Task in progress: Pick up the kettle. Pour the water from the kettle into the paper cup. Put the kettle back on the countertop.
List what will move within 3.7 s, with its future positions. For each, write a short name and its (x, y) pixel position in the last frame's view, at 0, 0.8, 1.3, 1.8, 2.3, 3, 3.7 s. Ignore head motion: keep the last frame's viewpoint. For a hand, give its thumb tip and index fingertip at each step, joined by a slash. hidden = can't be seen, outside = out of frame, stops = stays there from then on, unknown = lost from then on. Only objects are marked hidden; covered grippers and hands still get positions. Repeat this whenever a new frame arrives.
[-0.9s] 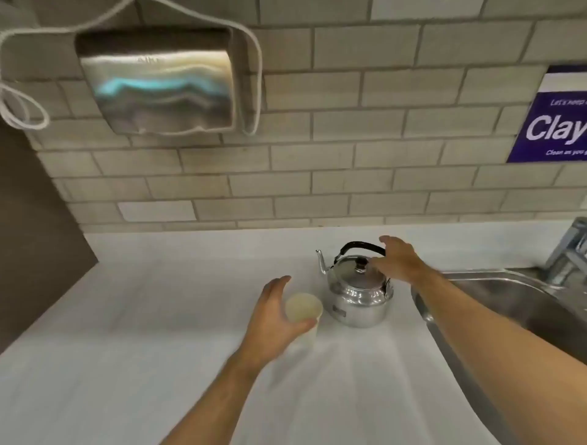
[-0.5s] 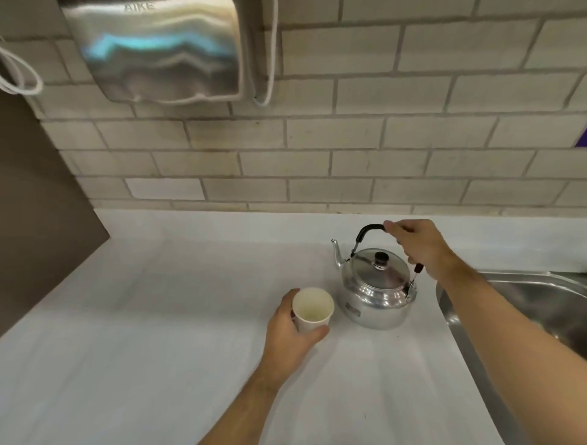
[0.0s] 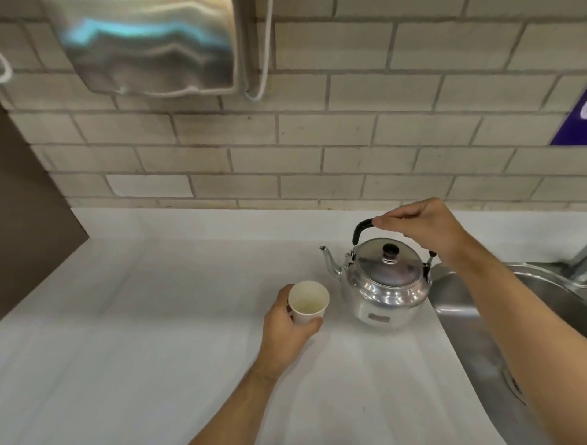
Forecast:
silver metal kettle with black handle: (386, 284) (407, 295) (419, 296) (425, 295) (426, 294) (403, 307) (369, 282)
right hand: (375, 222)/(378, 221) (357, 244)/(359, 239) (363, 244)/(365, 239) (366, 242)/(369, 238) (366, 242)/(368, 238) (369, 248)/(371, 245) (363, 225)/(367, 225)

